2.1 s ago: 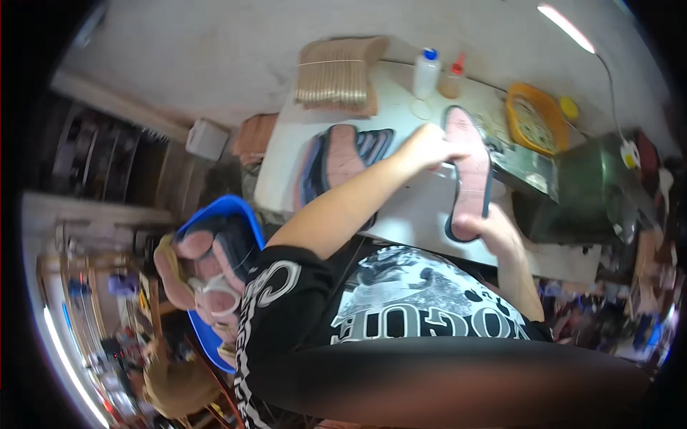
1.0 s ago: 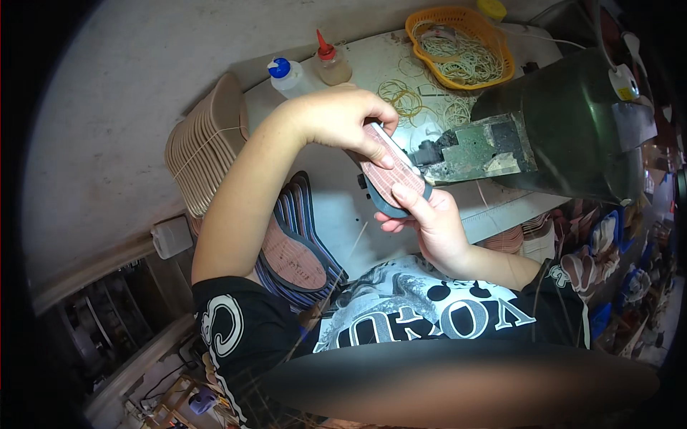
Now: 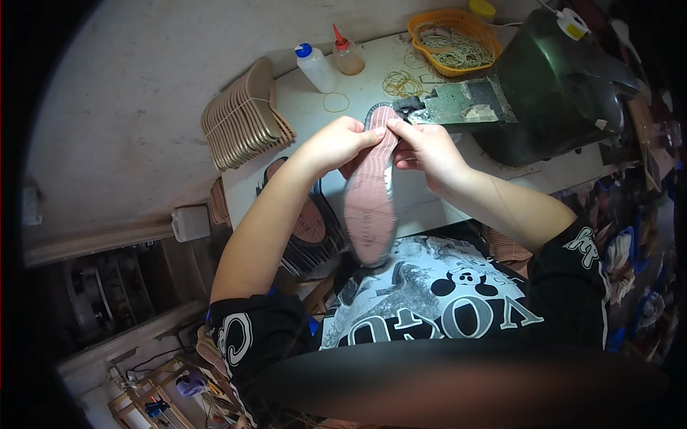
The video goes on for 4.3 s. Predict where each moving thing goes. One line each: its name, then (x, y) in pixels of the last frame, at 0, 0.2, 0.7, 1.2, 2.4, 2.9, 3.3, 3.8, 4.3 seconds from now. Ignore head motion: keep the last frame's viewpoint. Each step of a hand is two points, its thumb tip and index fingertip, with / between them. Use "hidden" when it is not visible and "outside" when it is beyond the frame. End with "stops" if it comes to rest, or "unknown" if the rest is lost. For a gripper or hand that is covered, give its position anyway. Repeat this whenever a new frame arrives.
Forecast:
pink insole with dark edging: (371, 188) (414, 176) (399, 145) (363, 174) (342, 146) stops
pink insole with dark edging: (303, 212) (303, 212) (303, 212) (293, 201) (327, 203) (362, 190) (353, 179) (366, 150) (387, 137)
left hand: (383, 133)/(372, 154) (395, 125)/(383, 156) (378, 97)/(357, 124) (274, 202)/(246, 197) (287, 206)/(316, 197) (356, 203)/(359, 189) (351, 187)/(351, 176) (368, 124)/(362, 116) (378, 94)/(369, 102)
right hand: (393, 124)/(390, 141) (401, 134)/(394, 145) (423, 146)/(409, 158) (367, 196)/(377, 194) (374, 223)/(360, 231) (386, 203)/(361, 217) (379, 204)/(398, 206) (390, 192)/(386, 195) (408, 149)/(398, 153)

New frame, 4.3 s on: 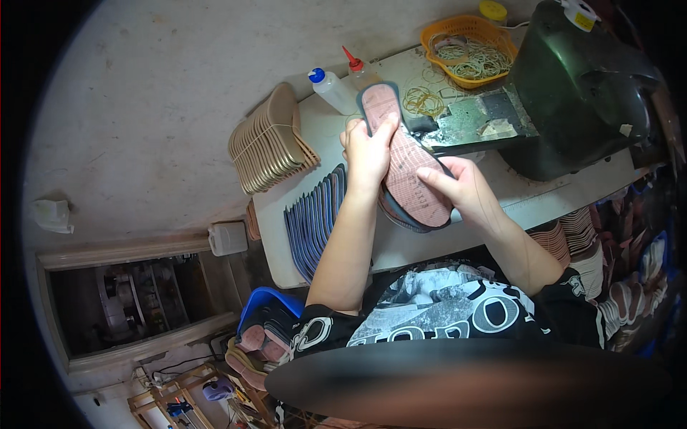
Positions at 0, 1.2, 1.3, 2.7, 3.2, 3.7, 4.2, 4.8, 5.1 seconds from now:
pink insole with dark edging: (404, 161) (379, 136) (384, 135) (356, 224) (368, 204) (382, 154) (387, 150) (378, 142) (373, 138)
left hand: (392, 116)/(386, 123) (333, 94)/(316, 100) (337, 93)/(321, 97) (367, 230)/(360, 199) (387, 216)/(371, 184) (373, 138)/(317, 98) (372, 133)/(381, 137) (381, 134)/(379, 114) (393, 144)/(388, 133)
right hand: (423, 173)/(414, 177) (404, 171)/(393, 180) (406, 170)/(394, 178) (435, 217)/(428, 224) (419, 226)/(411, 216) (420, 197)/(409, 181) (413, 204)/(402, 191) (410, 174)/(391, 173) (408, 160)/(391, 166)

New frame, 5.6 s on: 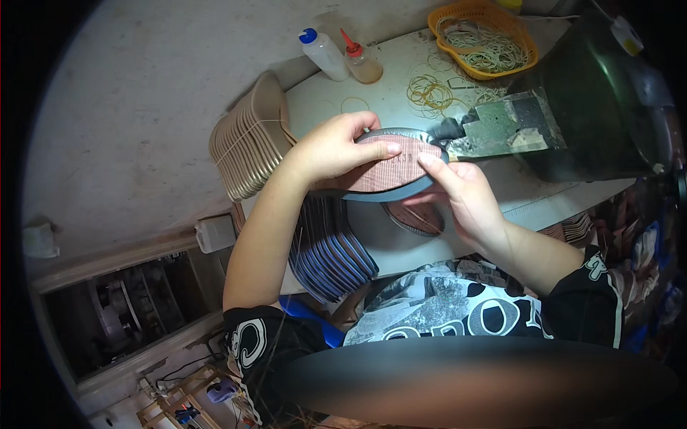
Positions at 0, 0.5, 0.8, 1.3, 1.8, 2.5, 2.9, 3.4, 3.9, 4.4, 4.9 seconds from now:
pink insole with dark edging: (370, 168) (412, 209) (437, 205) (427, 184) (417, 155) (407, 151) (396, 153) (367, 199) (450, 213) (414, 175) (386, 220)
left hand: (398, 154)/(377, 147) (408, 149)/(401, 178) (423, 171)/(409, 197) (403, 138)/(383, 166) (392, 102)/(375, 124) (417, 153)/(401, 129) (411, 148)/(390, 136) (403, 149)/(385, 160) (416, 146)/(399, 184) (370, 111)/(368, 141) (360, 241)/(333, 224)
right hand: (429, 154)/(405, 168) (422, 196)/(414, 201) (439, 170)/(437, 180) (449, 247)/(445, 248) (434, 192)/(425, 202) (433, 171)/(413, 179) (436, 153)/(412, 171) (429, 146)/(413, 161) (468, 240)/(453, 232) (431, 186)/(418, 186) (379, 253)/(373, 231)

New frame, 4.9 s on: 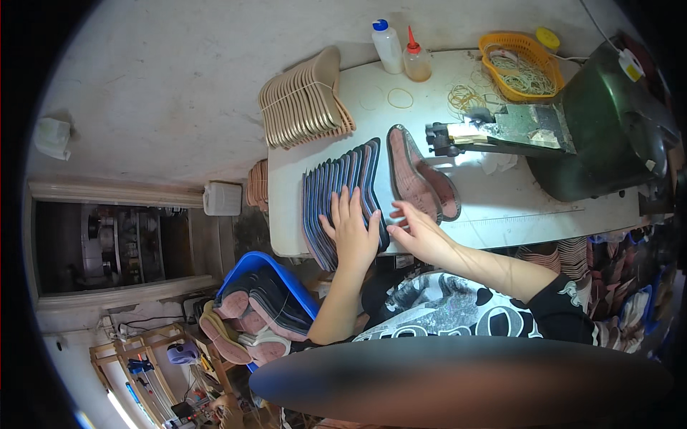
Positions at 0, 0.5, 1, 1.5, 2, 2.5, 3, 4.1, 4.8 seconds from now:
pink insole with dark edging: (371, 188) (376, 188) (396, 202) (421, 173) (431, 152) (449, 140) (441, 146) (406, 153) (451, 167)
left hand: (377, 216)/(356, 194) (375, 206)/(364, 193) (373, 177)/(381, 165) (430, 171)/(420, 158) (429, 110)/(420, 105) (446, 95)/(431, 104) (447, 131)/(447, 103) (433, 130)/(411, 134) (452, 141)/(423, 152)
right hand: (394, 229)/(393, 209) (384, 223)/(383, 214) (441, 230)/(418, 228) (443, 203)/(450, 215) (459, 198)/(446, 191) (471, 179)/(455, 174) (458, 159)/(438, 169) (463, 135)/(444, 146) (459, 154)/(453, 162)

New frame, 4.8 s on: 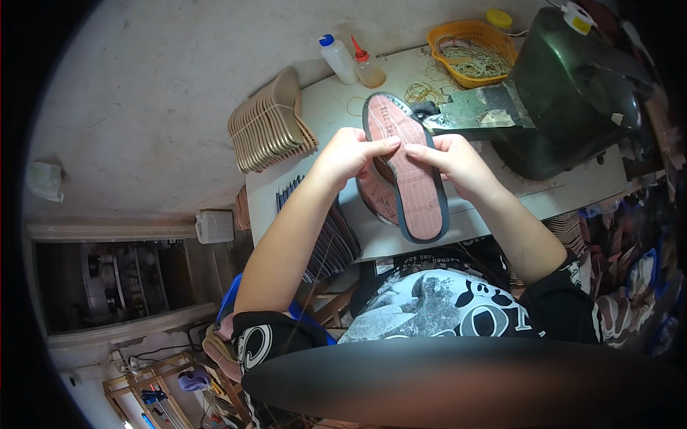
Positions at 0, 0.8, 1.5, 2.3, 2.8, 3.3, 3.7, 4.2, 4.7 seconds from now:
pink insole with dark edging: (408, 166) (401, 132) (386, 135) (429, 174) (384, 155) (368, 202) stops
pink insole with dark edging: hidden hidden hidden hidden hidden (335, 192) (345, 202) (390, 207) (371, 168)
left hand: (401, 141)/(376, 156) (386, 89)/(370, 74) (394, 129)/(384, 123) (407, 123)/(389, 152) (351, 92)/(353, 121) (345, 219)/(338, 224) (341, 216)/(323, 206) (387, 198)/(382, 177) (375, 146)/(358, 128)
right hand: (411, 152)/(409, 161) (408, 159)/(396, 174) (415, 132)/(393, 150) (453, 182)/(441, 189) (409, 158)/(392, 163) (376, 246)/(365, 226) (384, 255)/(362, 218) (402, 227)/(401, 235) (400, 206)/(403, 214)

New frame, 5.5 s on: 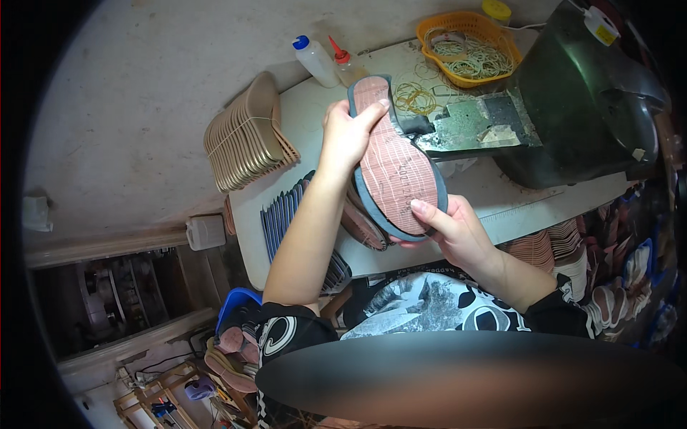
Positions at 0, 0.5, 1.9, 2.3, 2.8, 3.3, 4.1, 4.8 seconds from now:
pink insole with dark edging: (391, 159) (376, 157) (371, 206) (405, 202) (399, 181) (390, 150) (377, 150) (401, 217)
left hand: (384, 105)/(374, 110) (385, 154)/(380, 124) (376, 155)/(369, 170) (391, 156)/(386, 182) (385, 150)/(366, 167) (375, 109)/(349, 124) (379, 149)/(367, 134) (398, 158)/(379, 192)
right hand: (418, 205)/(397, 213) (396, 171)/(378, 180) (400, 161)/(388, 168) (415, 174)/(413, 192) (420, 249)/(416, 253) (408, 191)/(394, 199) (402, 153)/(384, 170) (419, 187)/(410, 198)

